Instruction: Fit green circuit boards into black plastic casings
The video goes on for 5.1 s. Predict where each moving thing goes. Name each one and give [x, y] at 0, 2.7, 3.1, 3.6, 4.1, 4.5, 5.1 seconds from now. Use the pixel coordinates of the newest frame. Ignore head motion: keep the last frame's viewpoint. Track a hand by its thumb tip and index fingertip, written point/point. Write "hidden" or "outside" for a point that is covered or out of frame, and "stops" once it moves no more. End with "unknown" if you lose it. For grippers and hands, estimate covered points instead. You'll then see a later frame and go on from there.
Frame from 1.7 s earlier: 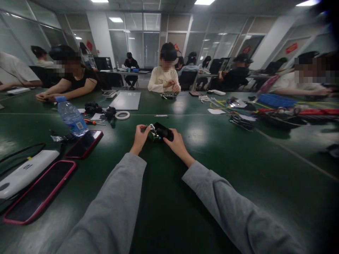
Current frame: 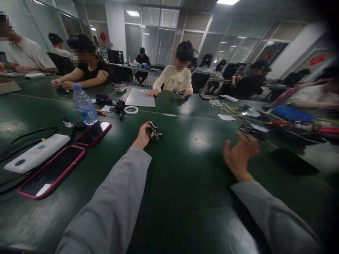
green circuit board: [155, 132] hidden [161, 135] [168, 132] [170, 134] stops
black plastic casing: [293, 162] hidden [162, 138] [170, 135] [171, 137] stops
left hand: [151, 127]/[151, 122] [159, 124]/[161, 122] [160, 126]/[159, 123] [160, 128]/[160, 125] [168, 134]/[169, 134] [159, 127]/[158, 124] [160, 132]/[162, 127]

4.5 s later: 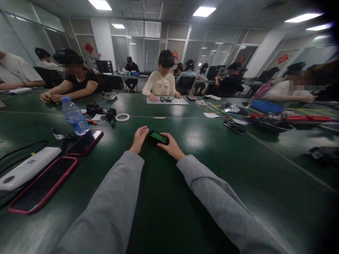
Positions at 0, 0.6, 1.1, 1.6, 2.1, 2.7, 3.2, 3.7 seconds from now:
black plastic casing: [158, 139] [160, 139] [160, 139] [160, 138] [160, 137] [165, 136] stops
left hand: [148, 130]/[148, 127] [150, 135]/[152, 130] [151, 134]/[151, 129] [151, 134]/[152, 130] [150, 131]/[151, 130] [161, 135]/[159, 134] [163, 136]/[163, 138] [159, 133]/[159, 134]
right hand: [159, 144]/[161, 134] [161, 143]/[165, 134] [161, 142]/[164, 134] [160, 142]/[165, 134] [160, 142]/[167, 133] [165, 139]/[166, 132] stops

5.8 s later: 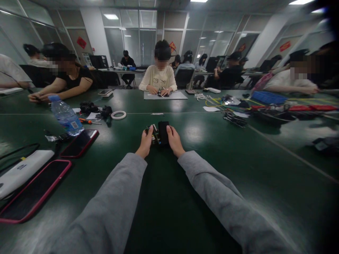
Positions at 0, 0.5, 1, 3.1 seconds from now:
green circuit board: [155, 135] [155, 135] [156, 137] [147, 136]
black plastic casing: [164, 133] [164, 134] [166, 136] [265, 143]
left hand: [153, 126]/[154, 128] [151, 126]/[153, 128] [153, 126]/[155, 128] [140, 125]/[152, 126]
right hand: [168, 128]/[165, 127] [172, 127]/[168, 125] [172, 132]/[169, 127] [227, 133]/[237, 124]

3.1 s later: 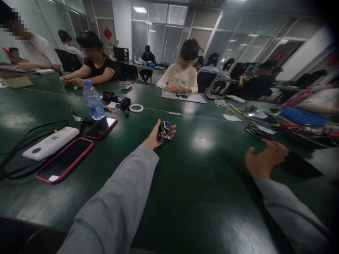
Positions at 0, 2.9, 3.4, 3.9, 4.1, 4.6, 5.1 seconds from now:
green circuit board: [166, 132] hidden hidden [269, 151] [213, 137] [171, 132] [174, 132]
black plastic casing: [300, 166] [300, 166] [279, 159] [264, 154] [210, 140] [171, 136] [176, 136]
left hand: [161, 120]/[172, 124] [165, 122]/[170, 120] [165, 122]/[170, 121] [163, 120]/[169, 121] [163, 120]/[169, 122] [162, 121]/[165, 120] [169, 127]/[167, 121]

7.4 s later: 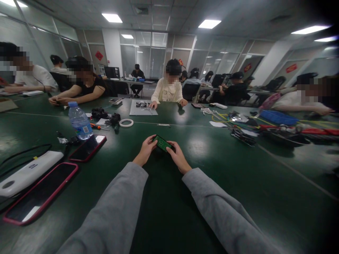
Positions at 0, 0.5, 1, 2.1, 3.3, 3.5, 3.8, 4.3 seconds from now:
left hand: [158, 141]/[156, 135] [157, 140]/[156, 135] [157, 141]/[156, 136] [155, 143]/[155, 143] [159, 141]/[151, 137] [162, 145]/[153, 140] [163, 147]/[156, 141] [162, 150]/[157, 140]

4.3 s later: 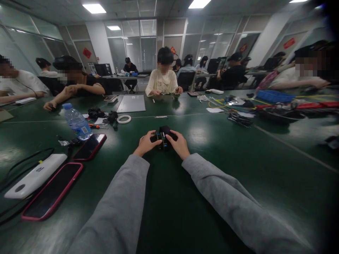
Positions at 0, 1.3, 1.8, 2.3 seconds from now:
green circuit board: [157, 138] [140, 135] [140, 135] [143, 135]
black plastic casing: [168, 134] [171, 134] [211, 139] [278, 147]
left hand: [161, 141]/[155, 132] [137, 129]/[147, 128] [135, 128]/[146, 128] [138, 128]/[145, 128]

